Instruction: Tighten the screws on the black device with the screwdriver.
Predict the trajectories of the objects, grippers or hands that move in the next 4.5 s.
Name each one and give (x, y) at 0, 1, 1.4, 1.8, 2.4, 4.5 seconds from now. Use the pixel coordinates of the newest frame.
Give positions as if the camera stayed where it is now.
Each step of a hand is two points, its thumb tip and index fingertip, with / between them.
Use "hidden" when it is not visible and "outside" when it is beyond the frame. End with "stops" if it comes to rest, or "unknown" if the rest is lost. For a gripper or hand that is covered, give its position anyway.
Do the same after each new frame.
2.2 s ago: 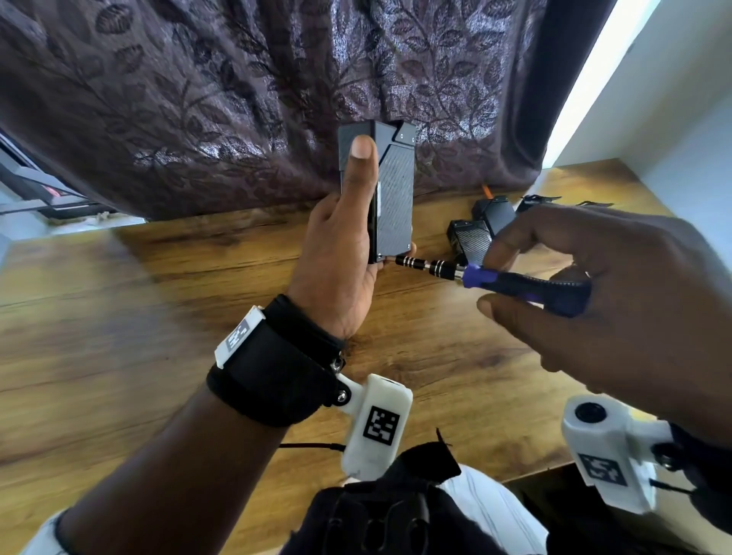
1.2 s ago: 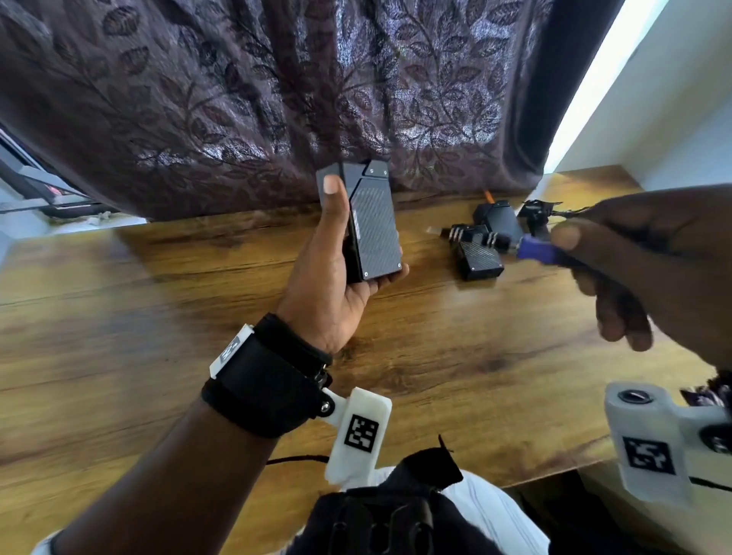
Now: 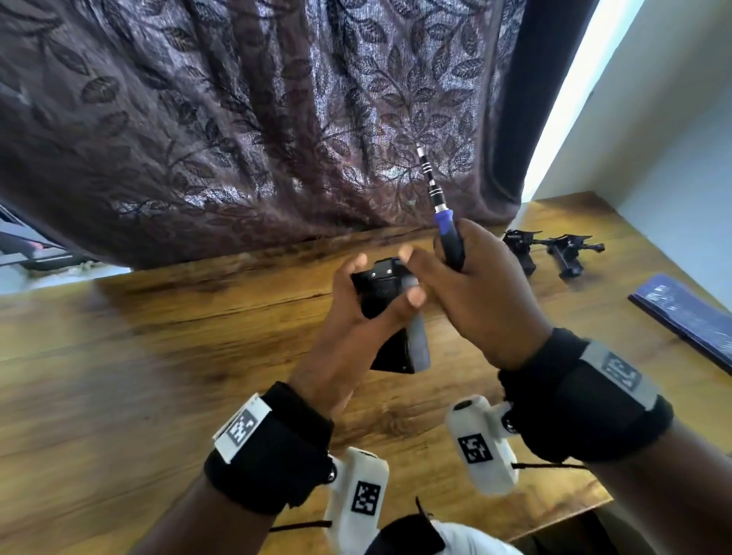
black rectangular device: (392, 316) (365, 325) (364, 318) (365, 319) (368, 322) (376, 309)
blue and black screwdriver: (445, 221) (451, 297) (443, 314) (446, 312) (451, 313) (492, 305)
left hand: (419, 291)/(378, 258) (342, 280)/(358, 269) (337, 278)/(347, 266) (346, 281)/(351, 264) (345, 287)/(355, 268) (395, 299)/(374, 256)
right hand: (402, 249)/(445, 269) (462, 332)/(447, 285) (454, 331)/(442, 289) (459, 329)/(446, 289) (468, 333)/(448, 289) (499, 349)/(500, 318)

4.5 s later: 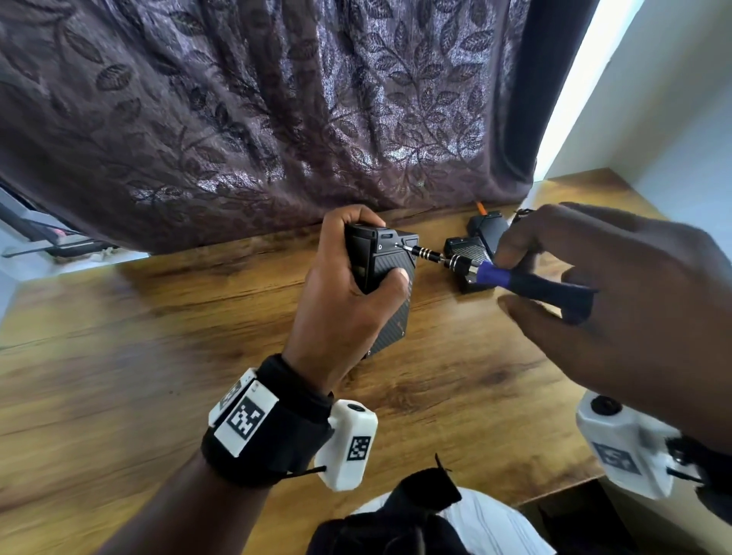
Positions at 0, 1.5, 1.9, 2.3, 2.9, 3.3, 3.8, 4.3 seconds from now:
blue and black screwdriver: (493, 275) (487, 262) (488, 261) (493, 262) (479, 262) (499, 261) (459, 271) (484, 271)
left hand: (401, 273)/(379, 232) (397, 259)/(376, 219) (399, 261)/(376, 220) (399, 264)/(378, 225) (396, 255)/(374, 222) (384, 251)/(376, 235) (362, 252)/(373, 237) (398, 268)/(383, 229)
right hand: (499, 317)/(500, 287) (482, 246)/(515, 289) (492, 255)/(514, 292) (499, 237)/(529, 289) (476, 266)/(485, 293) (506, 278)/(480, 249) (469, 288)/(441, 254) (505, 288)/(499, 276)

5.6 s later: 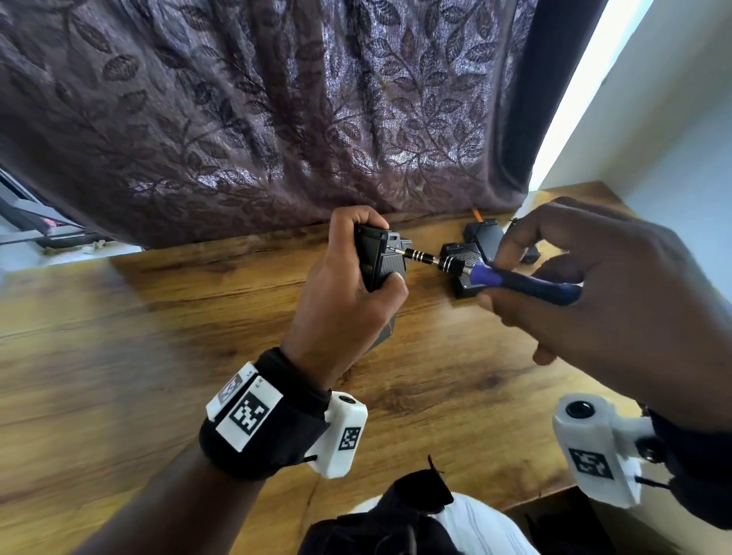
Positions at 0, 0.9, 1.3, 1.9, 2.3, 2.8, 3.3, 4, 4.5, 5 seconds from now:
black rectangular device: (380, 283) (365, 281) (352, 282) (352, 277) (338, 275) (344, 280) (343, 291) (333, 292) (305, 282) (292, 255)
blue and black screwdriver: (485, 275) (461, 271) (442, 268) (441, 264) (421, 261) (429, 262) (431, 270) (459, 267) (439, 300) (434, 291)
left hand: (399, 278)/(386, 229) (384, 274)/(366, 231) (368, 272)/(351, 231) (370, 267)/(353, 225) (356, 267)/(338, 226) (364, 271)/(348, 233) (360, 279)/(345, 243) (353, 270)/(323, 245) (310, 274)/(312, 261) (333, 270)/(312, 242)
right hand: (470, 302)/(497, 270) (452, 286)/(472, 270) (437, 293)/(448, 269) (443, 271)/(448, 273) (428, 286)/(426, 252) (431, 291)/(427, 249) (437, 303)/(432, 261) (467, 245)/(497, 293) (465, 324)/(449, 303) (466, 290)/(444, 269)

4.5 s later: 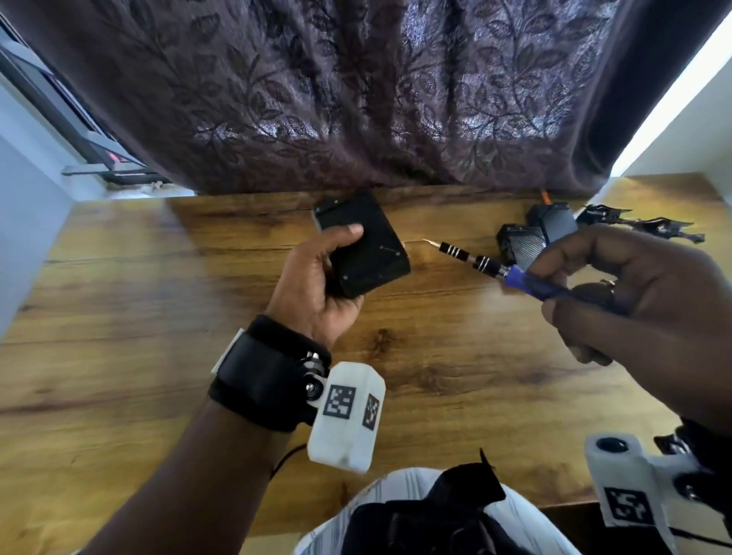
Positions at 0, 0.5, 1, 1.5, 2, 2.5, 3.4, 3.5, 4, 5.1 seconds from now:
black rectangular device: (361, 244) (355, 212) (365, 207) (369, 212) (377, 201) (367, 186) (367, 176) (367, 171) (360, 177) (383, 183)
blue and black screwdriver: (522, 280) (523, 269) (531, 278) (526, 284) (516, 273) (514, 268) (508, 259) (504, 259) (511, 255) (520, 252)
left hand: (371, 235)/(371, 223) (399, 233)/(376, 200) (411, 238)/(381, 195) (414, 246)/(370, 194) (411, 203)/(369, 181) (402, 184)/(379, 173) (400, 166)/(370, 153) (403, 164)/(372, 147) (391, 168)/(368, 152) (411, 179)/(395, 158)
right hand: (549, 312)/(536, 285) (572, 271)/(536, 245) (581, 288)/(545, 253) (552, 315)/(532, 318) (538, 270)/(546, 288) (520, 279)/(536, 276) (517, 267)/(520, 272) (510, 251)/(516, 284) (545, 290)/(531, 258) (543, 231)/(561, 263)

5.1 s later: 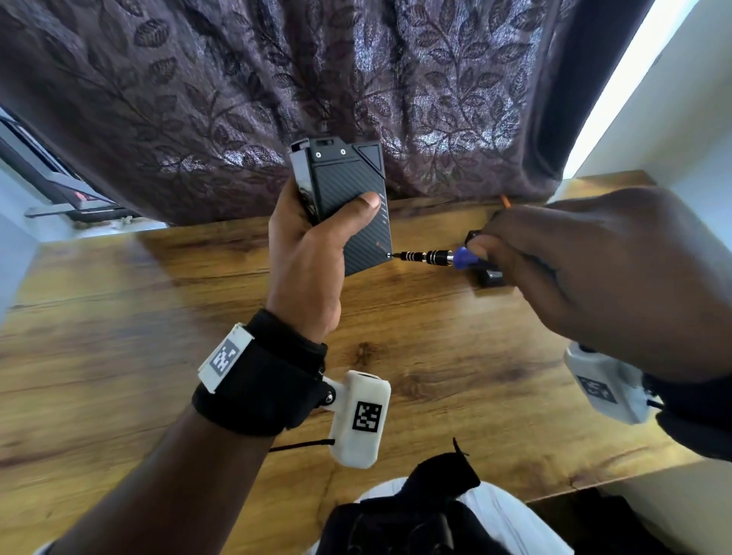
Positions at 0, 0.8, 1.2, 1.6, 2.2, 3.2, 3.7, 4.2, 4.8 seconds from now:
black rectangular device: (343, 204) (346, 208) (339, 201) (336, 212) (343, 219) (335, 199) (347, 185) (354, 207) (319, 187)
blue and black screwdriver: (468, 257) (475, 262) (469, 264) (465, 272) (470, 272) (471, 260) (469, 255) (471, 268) (459, 240)
left hand: (367, 198)/(353, 179) (371, 200)/(354, 180) (365, 196)/(346, 179) (364, 206)/(346, 190) (371, 212)/(352, 195) (358, 191)/(352, 181) (369, 181)/(355, 168) (383, 209)/(357, 182) (348, 179)/(323, 160)
right hand: (483, 237)/(506, 264) (487, 286)/(488, 259) (463, 276)/(482, 268) (459, 263)/(482, 290) (460, 272)/(483, 287) (503, 284)/(480, 260) (473, 245)/(476, 268) (475, 260)/(473, 270) (484, 252)/(474, 226)

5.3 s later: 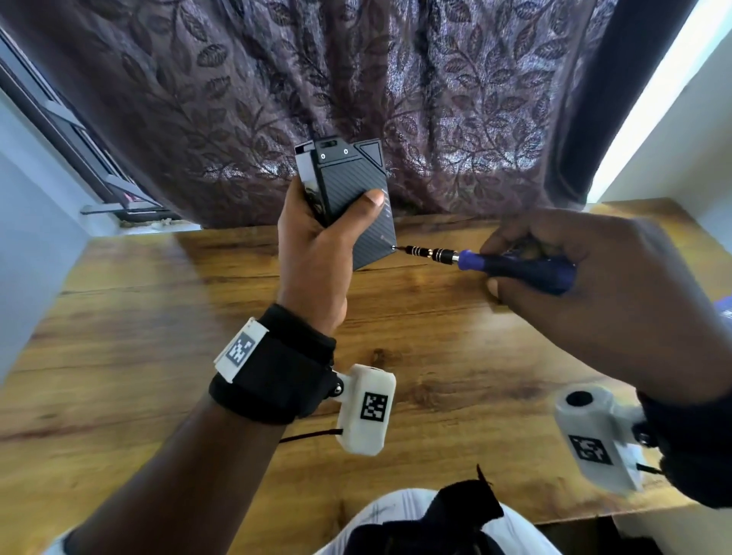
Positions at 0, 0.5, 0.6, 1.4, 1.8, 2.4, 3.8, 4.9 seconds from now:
black rectangular device: (349, 201) (354, 203) (349, 202) (335, 198) (326, 202) (330, 209) (373, 209) (375, 213)
blue and black screwdriver: (472, 261) (470, 263) (466, 262) (474, 260) (432, 272) (426, 284) (459, 264) (454, 283)
left hand: (375, 197)/(352, 182) (382, 206)/(356, 184) (379, 203)/(352, 181) (361, 189)/(338, 173) (339, 196)/(335, 193) (349, 203)/(335, 195) (380, 194)/(389, 181) (381, 194)/(382, 183)
right hand: (495, 292)/(487, 264) (480, 255)/(502, 293) (474, 279)/(491, 265) (490, 255)/(501, 284) (452, 287)/(433, 262) (440, 300)/(427, 280) (446, 266)/(473, 283) (458, 314)/(465, 272)

